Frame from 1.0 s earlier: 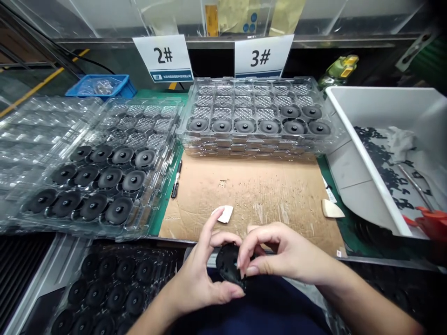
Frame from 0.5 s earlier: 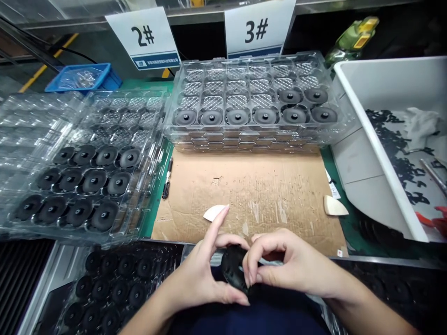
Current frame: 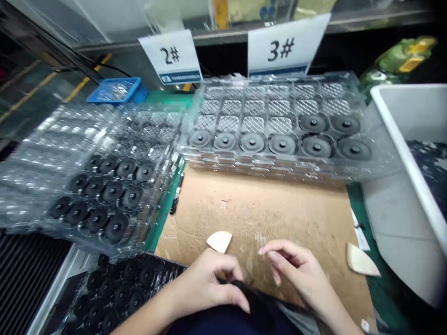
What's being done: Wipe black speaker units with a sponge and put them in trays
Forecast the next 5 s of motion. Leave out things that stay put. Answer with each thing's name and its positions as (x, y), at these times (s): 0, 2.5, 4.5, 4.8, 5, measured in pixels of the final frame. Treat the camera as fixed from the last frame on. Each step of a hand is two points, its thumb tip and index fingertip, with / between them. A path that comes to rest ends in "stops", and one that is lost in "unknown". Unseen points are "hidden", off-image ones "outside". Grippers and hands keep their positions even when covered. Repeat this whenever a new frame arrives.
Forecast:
black round speaker unit: (242, 294) (157, 151) stops
right hand: (264, 256)/(255, 253) (222, 206)/(217, 207) unknown

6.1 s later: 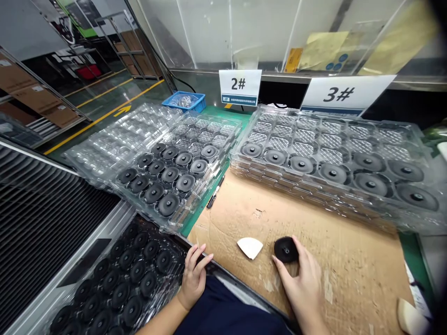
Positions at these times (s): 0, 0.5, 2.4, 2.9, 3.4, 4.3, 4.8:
black round speaker unit: (286, 249) (287, 251) (292, 259) (252, 248) (211, 236) (246, 258) (294, 303)
white wedge-shaped sponge: (250, 247) (250, 247) (250, 247) (250, 247) (246, 251) (243, 273) (316, 288)
left hand: (198, 266)/(211, 257) (190, 274)/(209, 258) (198, 272)/(210, 255) unknown
right hand: (278, 257)/(293, 238) (279, 258)/(292, 239) (279, 268)/(291, 245) unknown

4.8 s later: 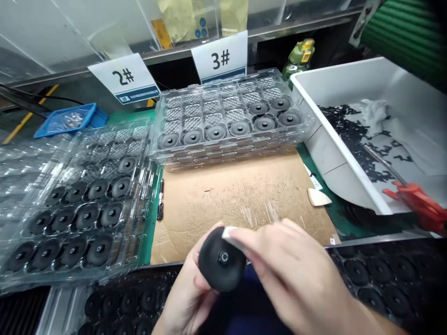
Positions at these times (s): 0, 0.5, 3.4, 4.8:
black round speaker unit: (222, 259) (242, 257) (210, 236) (202, 250)
white wedge-shaped sponge: (231, 234) (223, 218) (184, 261) (212, 231)
left hand: (210, 271)/(218, 229) (231, 258)/(239, 227) (204, 251)/(215, 222) (199, 257)/(198, 223)
right hand: (250, 262)/(228, 243) (252, 231)/(231, 223) (210, 258)/(184, 250) (239, 233)/(213, 234)

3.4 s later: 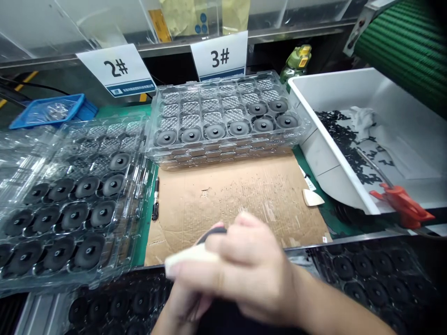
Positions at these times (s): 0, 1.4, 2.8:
black round speaker unit: (213, 234) (205, 249) (214, 239)
white wedge-shaped sponge: (189, 260) (215, 231) (240, 216)
left hand: (208, 250)/(217, 221) (203, 256)/(201, 221) (198, 248)/(212, 220)
right hand: (220, 257)/(192, 249) (245, 231)/(219, 233) (246, 222)/(235, 206)

